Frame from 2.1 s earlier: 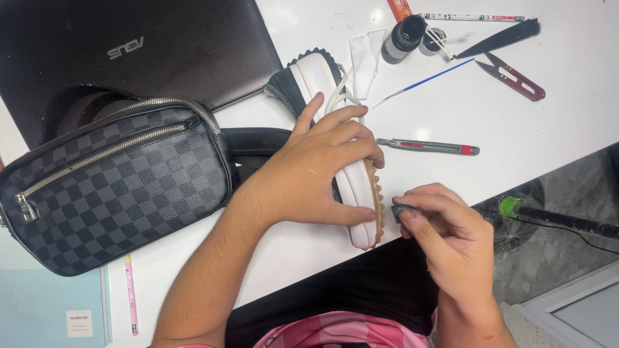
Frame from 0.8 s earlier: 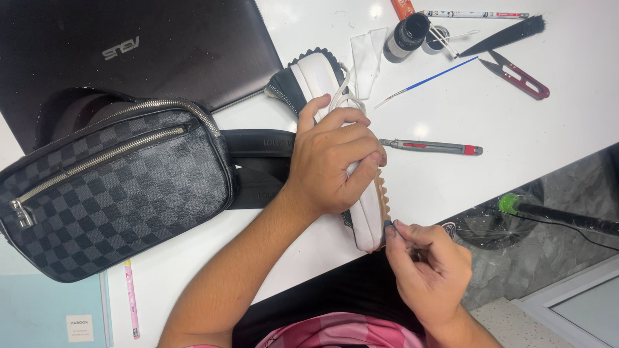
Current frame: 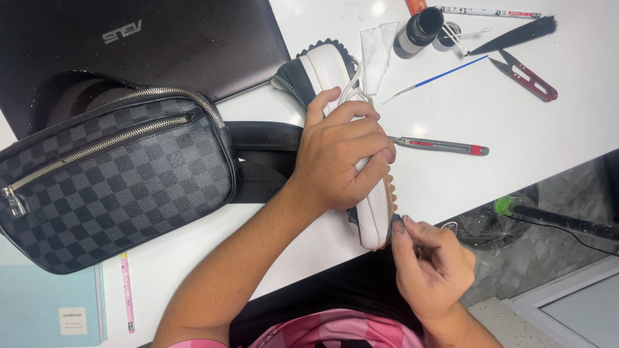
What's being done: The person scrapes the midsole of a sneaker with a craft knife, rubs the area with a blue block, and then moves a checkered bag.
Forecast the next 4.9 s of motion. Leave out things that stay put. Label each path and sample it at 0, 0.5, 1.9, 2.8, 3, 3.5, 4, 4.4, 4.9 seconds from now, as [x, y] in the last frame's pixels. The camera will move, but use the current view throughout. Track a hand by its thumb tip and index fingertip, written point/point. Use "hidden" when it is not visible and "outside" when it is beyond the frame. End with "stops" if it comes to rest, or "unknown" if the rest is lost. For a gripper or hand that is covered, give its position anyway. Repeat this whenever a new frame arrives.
black and white platform sneaker: [350, 145] [350, 146] [344, 141] [347, 141] [346, 141] [346, 141] [347, 140] [337, 141] [309, 124]
small blue-gray block: [397, 219] [398, 227] hidden [402, 232] [408, 217] [405, 206] [402, 195] [400, 186] [415, 181]
left hand: [385, 153]/[381, 162] [384, 151]/[380, 163] [354, 246]/[387, 173] [366, 249]/[392, 165] [366, 250]/[393, 165] [371, 245]/[390, 164] [389, 227]/[390, 147] [388, 183]/[380, 153] [360, 150]/[357, 118]
right hand: [399, 224]/[408, 225] [409, 228]/[413, 220] [360, 242]/[394, 232] [393, 235]/[403, 222] [386, 223]/[403, 209] [400, 187]/[395, 186] [402, 201]/[398, 184] [397, 195]/[394, 177] [408, 187]/[425, 172]

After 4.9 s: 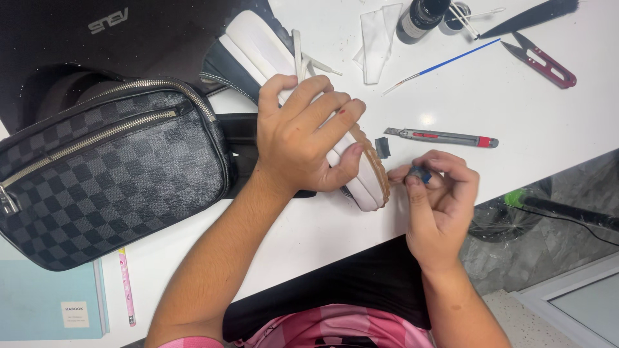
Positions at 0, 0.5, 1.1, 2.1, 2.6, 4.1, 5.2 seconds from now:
black and white platform sneaker: [308, 114] [306, 113] [294, 106] stops
small blue-gray block: [420, 175] [389, 167] [376, 148] [369, 155] [363, 141] [357, 139] [369, 155]
left hand: [362, 143]/[359, 108] [346, 129]/[359, 101] [342, 133]/[350, 100] [339, 132]/[350, 104] [340, 134]/[350, 104] [343, 130]/[353, 104] [333, 126]/[352, 100]
right hand: [413, 181]/[431, 165] [395, 170]/[406, 154] [375, 158]/[381, 141] [369, 154]/[376, 154] [368, 142]/[375, 143] [364, 147]/[368, 140] [370, 152]/[380, 147]

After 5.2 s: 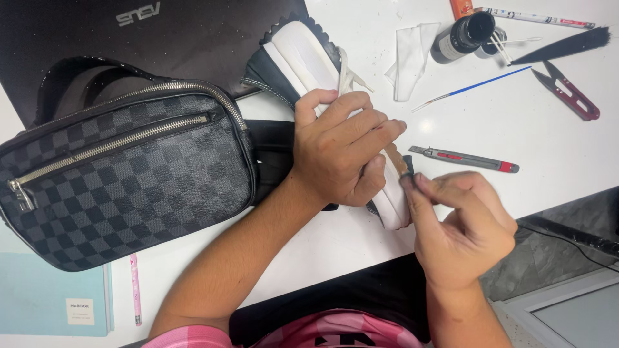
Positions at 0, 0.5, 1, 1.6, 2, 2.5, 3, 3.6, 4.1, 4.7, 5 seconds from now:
black and white platform sneaker: [339, 122] [336, 119] [338, 122] [339, 121] [340, 122] [376, 159] [404, 271] [403, 271] [388, 235] [414, 279] [571, 224]
small blue-gray block: [408, 180] [407, 172] [408, 173] [424, 180] [423, 193] hidden hidden hidden hidden hidden hidden
left hand: [379, 150]/[399, 123] [378, 148]/[400, 123] [380, 150]/[401, 122] [382, 153]/[401, 124] [379, 154]/[403, 125] [401, 236]/[426, 209] outside/[417, 340] outside/[365, 324] [299, 303]/[290, 274] [332, 312]/[320, 286] [409, 325]/[389, 270]
right hand: [408, 176]/[422, 175] [405, 169]/[419, 172] [409, 172]/[422, 174] [421, 186]/[437, 173] [426, 199]/[434, 188] [440, 189]/[431, 185] [458, 246]/[450, 204] [466, 219]/[463, 193] [477, 207]/[470, 189] [515, 266]/[499, 199] outside

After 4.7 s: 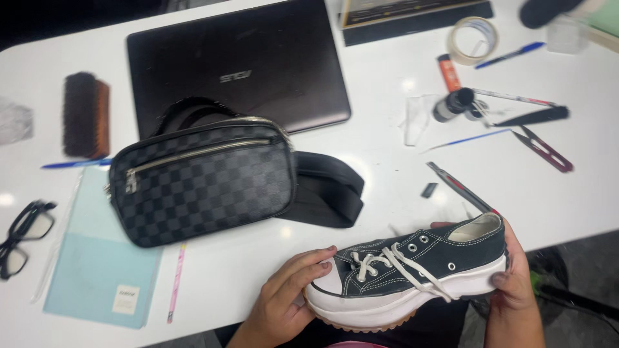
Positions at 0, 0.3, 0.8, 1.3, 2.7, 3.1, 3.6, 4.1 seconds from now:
black and white platform sneaker: [411, 276] [556, 249] outside [618, 115] hidden hidden hidden hidden
black checkered bag: [202, 183] [202, 183] [202, 183] [202, 183] [220, 192] [267, 212] [321, 249] [351, 284]
left hand: [338, 296]/[329, 261] [399, 284]/[381, 229] [365, 263]/[366, 263] [369, 262]/[367, 261] [116, 168]/[121, 164] [164, 186]/[170, 173] [233, 231]/[226, 217] [262, 281]/[249, 262]
right hand: [502, 271]/[483, 220] outside/[615, 249] outside [597, 179]/outside [290, 167]/[291, 139] [342, 213]/[339, 190] [411, 228]/[396, 207] [460, 250]/[419, 232]

